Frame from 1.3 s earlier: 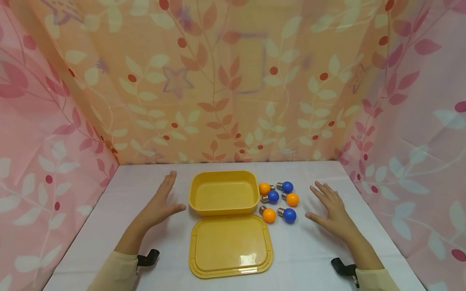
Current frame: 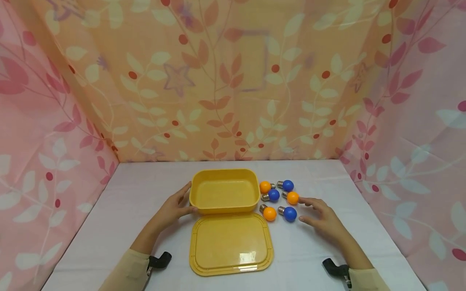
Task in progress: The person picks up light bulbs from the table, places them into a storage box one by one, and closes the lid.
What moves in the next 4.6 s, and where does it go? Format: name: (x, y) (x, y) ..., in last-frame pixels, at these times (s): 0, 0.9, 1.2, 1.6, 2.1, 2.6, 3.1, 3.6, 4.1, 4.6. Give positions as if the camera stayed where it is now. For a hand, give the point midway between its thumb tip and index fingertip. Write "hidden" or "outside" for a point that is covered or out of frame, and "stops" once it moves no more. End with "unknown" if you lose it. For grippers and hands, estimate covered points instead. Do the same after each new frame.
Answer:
blue light bulb: (289, 213) (289, 214) (290, 208) (278, 186) (259, 170) (236, 167) (215, 176) (208, 181) stops
right hand: (298, 210) (291, 215) (292, 209) (281, 188) (260, 170) (236, 168) (215, 175) (207, 181) (211, 172) (246, 177)

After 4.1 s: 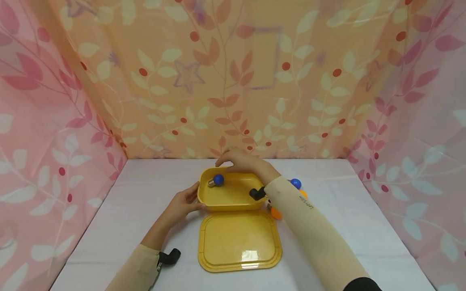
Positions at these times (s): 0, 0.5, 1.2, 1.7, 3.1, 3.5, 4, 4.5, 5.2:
orange light bulb: (304, 195) (304, 195) (304, 195) (304, 195) (299, 192) (290, 188) (274, 178) (253, 170) (237, 175)
right hand: (219, 169) (255, 175) (290, 185) (300, 193) (299, 193) (289, 189) (275, 178) (252, 171) (236, 174)

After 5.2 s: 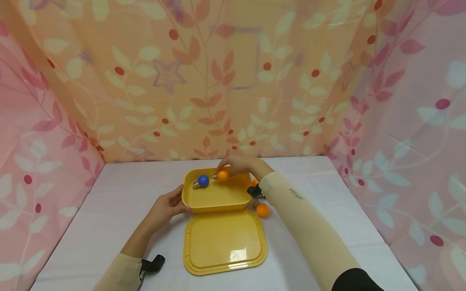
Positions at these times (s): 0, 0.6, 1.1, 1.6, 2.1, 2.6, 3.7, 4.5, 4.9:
right hand: (221, 174) (216, 177) (232, 170) (256, 174) (268, 179) (273, 182) (276, 185) (276, 179) (273, 178)

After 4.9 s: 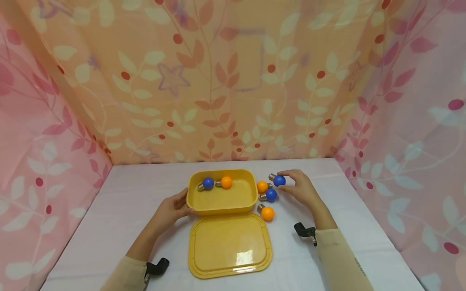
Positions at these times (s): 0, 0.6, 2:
blue light bulb: (278, 180) (274, 180) (244, 172)
right hand: (278, 180) (273, 180) (242, 173)

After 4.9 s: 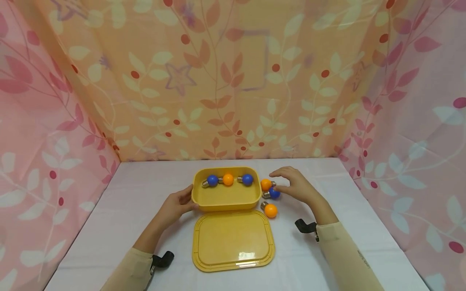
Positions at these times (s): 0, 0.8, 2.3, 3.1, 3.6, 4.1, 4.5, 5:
blue light bulb: (274, 193) (274, 193) (274, 190) (272, 179) (264, 172) (247, 169) (233, 169) (218, 174)
right hand: (272, 183) (275, 191) (274, 191) (273, 180) (264, 174) (246, 170) (231, 171) (216, 176)

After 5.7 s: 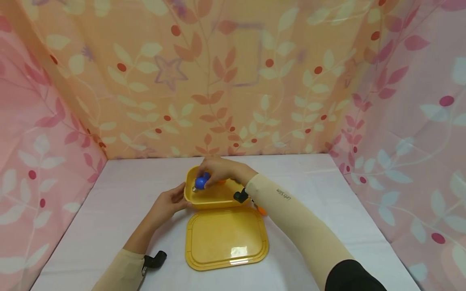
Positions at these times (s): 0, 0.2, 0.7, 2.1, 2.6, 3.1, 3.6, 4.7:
blue light bulb: (199, 184) (199, 185) (197, 190) (202, 195) stops
right hand: (199, 185) (198, 186) (197, 192) (223, 180) (241, 176) (259, 187) (263, 200) (258, 207)

